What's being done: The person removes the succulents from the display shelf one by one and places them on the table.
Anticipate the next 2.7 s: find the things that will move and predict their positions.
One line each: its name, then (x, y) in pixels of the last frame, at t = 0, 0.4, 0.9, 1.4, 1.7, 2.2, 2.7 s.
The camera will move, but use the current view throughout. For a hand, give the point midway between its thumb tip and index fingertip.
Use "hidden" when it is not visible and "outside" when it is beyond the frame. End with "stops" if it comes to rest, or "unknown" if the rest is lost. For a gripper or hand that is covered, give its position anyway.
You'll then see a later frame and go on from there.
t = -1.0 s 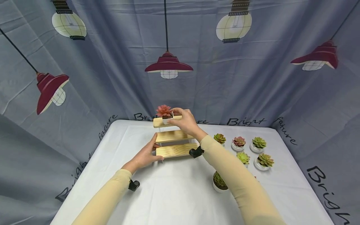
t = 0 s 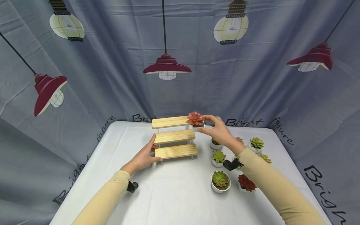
red succulent in square white pot: (196, 121) (213, 130) (236, 141) (259, 154) (265, 164) (268, 175) (270, 179)
right hand: (203, 123) (220, 131) (242, 142) (265, 157) (271, 167) (274, 177) (277, 181)

